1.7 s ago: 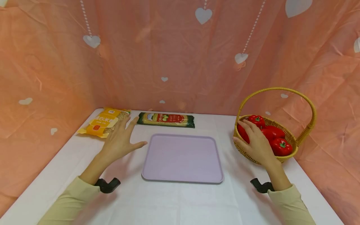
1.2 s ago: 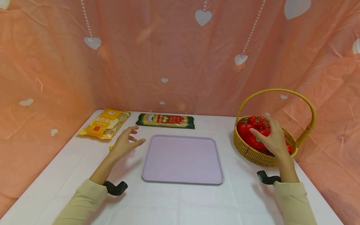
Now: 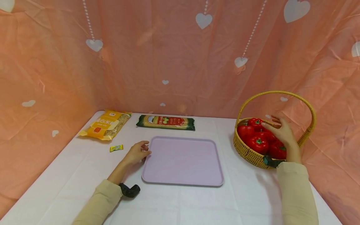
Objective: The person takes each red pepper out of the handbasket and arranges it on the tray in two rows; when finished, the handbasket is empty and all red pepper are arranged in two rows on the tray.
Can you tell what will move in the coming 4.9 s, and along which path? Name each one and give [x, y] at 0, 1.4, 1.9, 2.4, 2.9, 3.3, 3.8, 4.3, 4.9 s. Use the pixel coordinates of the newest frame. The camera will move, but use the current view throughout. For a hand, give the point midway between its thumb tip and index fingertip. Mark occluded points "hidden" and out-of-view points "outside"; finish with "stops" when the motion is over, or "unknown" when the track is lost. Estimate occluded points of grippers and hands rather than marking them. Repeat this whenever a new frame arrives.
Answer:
red bell pepper: [263, 133] hidden [262, 134] [264, 130] [257, 121] [232, 119] [196, 120] [172, 130] [163, 135]

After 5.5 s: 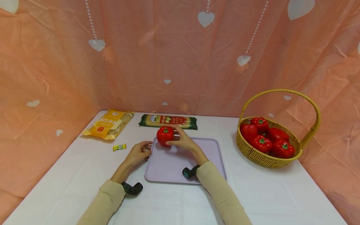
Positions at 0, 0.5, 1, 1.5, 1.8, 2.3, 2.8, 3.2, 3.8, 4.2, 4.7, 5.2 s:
right hand: [165, 134] [165, 134] [164, 134] [165, 132] [167, 127] [187, 116] [235, 111] [262, 104] [271, 106] [268, 112] [263, 119] [260, 124]

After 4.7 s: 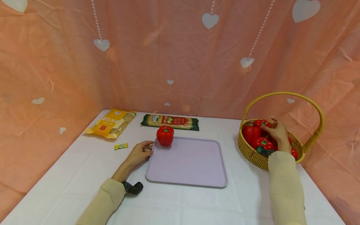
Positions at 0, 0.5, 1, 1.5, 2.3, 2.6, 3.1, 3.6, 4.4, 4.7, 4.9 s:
red bell pepper: [261, 126] [262, 126] [262, 126] [265, 123] [260, 122] [250, 123] [223, 120] [202, 124] [187, 134] stops
right hand: [265, 121] [263, 126] [262, 127] [265, 123] [260, 120] [251, 121] [224, 118] [200, 122] [183, 131] stops

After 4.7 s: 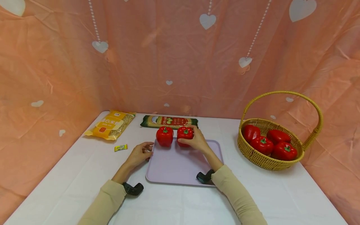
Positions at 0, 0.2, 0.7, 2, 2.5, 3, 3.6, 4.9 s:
right hand: [182, 132] [182, 132] [184, 135] [188, 131] [204, 119] [235, 118] [267, 115] [276, 128]

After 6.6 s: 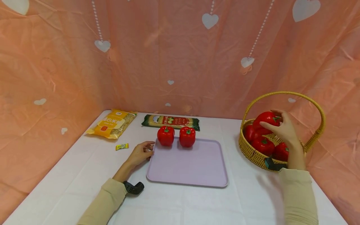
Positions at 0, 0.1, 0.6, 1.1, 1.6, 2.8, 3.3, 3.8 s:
red bell pepper: [267, 122] [259, 123] [230, 127] [215, 133] [208, 137] stops
right hand: [266, 115] [258, 118] [228, 124] [210, 130] [203, 134] [204, 133] [214, 124] [250, 113]

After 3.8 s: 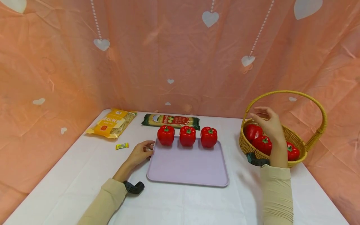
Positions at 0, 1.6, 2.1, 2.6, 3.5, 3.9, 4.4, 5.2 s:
red bell pepper: [253, 133] [253, 133] [253, 133] [260, 124] [239, 121] [205, 127] [177, 140] [165, 150]

